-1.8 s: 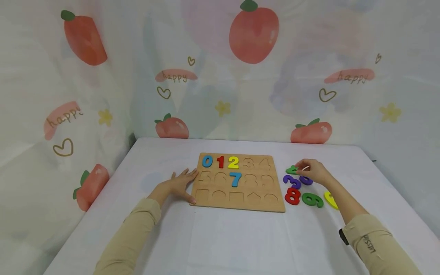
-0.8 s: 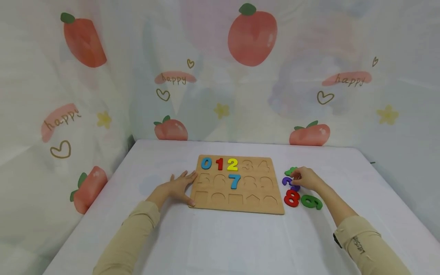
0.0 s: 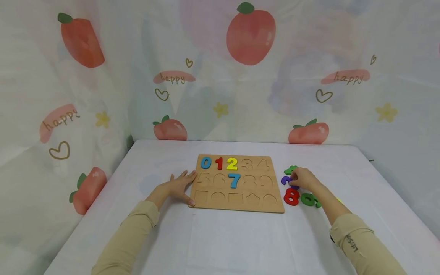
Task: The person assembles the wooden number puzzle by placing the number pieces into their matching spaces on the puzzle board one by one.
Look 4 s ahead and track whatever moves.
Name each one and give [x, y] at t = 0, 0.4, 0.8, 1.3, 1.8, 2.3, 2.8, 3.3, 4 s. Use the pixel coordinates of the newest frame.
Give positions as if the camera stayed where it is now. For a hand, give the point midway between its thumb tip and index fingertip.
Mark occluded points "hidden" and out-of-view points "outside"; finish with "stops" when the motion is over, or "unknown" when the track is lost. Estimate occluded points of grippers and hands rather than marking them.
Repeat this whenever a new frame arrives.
purple number 3 piece: [290, 183] [289, 181] [288, 177] [281, 170] [276, 166] [275, 166] [272, 166] [269, 162] [264, 161]
right hand: [298, 182] [297, 181] [297, 178] [289, 169] [284, 164] [283, 163] [281, 163] [278, 159] [273, 157]

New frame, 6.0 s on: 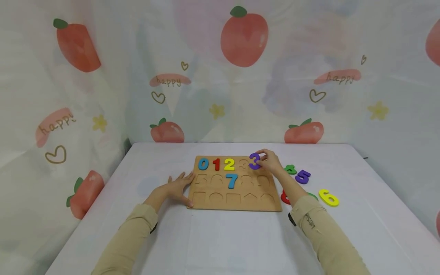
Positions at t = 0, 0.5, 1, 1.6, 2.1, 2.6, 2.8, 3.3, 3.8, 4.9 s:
purple number 3 piece: [255, 161] [248, 160] [248, 161] [245, 163] stops
right hand: [264, 157] [257, 156] [255, 157] [252, 159] [253, 160] [252, 161] [253, 161] [254, 158] [265, 154] [295, 162]

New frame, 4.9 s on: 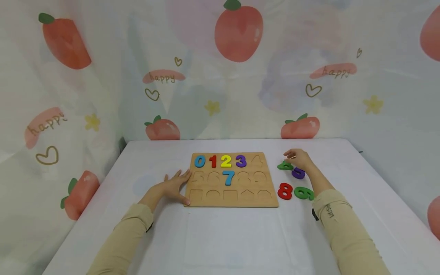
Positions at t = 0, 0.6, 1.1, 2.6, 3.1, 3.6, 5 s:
green number 4 piece: [285, 166] [285, 164] [284, 164] [285, 165] [280, 161] [274, 160] [257, 159]
right hand: [292, 158] [293, 161] [291, 163] [292, 163] [289, 159] [282, 158] [266, 156]

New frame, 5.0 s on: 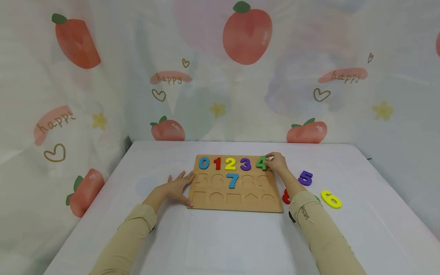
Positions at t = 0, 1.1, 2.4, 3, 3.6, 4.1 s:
right hand: [271, 159] [269, 164] [284, 165] [301, 169] [311, 177] [313, 180]

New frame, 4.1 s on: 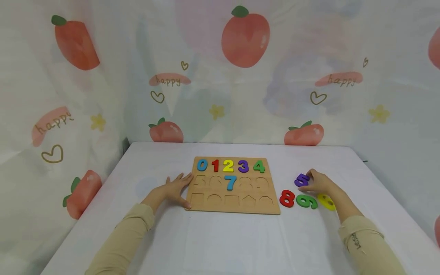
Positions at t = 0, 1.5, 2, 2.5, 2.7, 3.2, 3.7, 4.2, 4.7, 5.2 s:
purple number 5 piece: [302, 180] [290, 174] [275, 174] [260, 175] [253, 175] [239, 175] [228, 176] [214, 176] [203, 179] [201, 180]
right hand: [310, 182] [298, 175] [283, 175] [268, 175] [262, 174] [248, 174] [236, 175] [222, 175] [212, 178] [209, 178]

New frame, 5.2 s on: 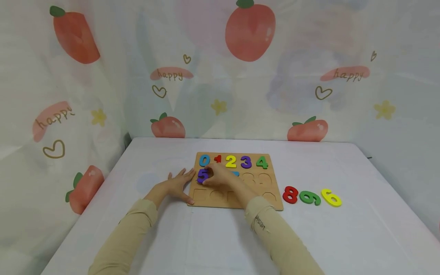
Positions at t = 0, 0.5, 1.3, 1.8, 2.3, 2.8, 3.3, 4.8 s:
right hand: [211, 175] [210, 176] [211, 176] [219, 174] [231, 170] [245, 165] [264, 160] [325, 178]

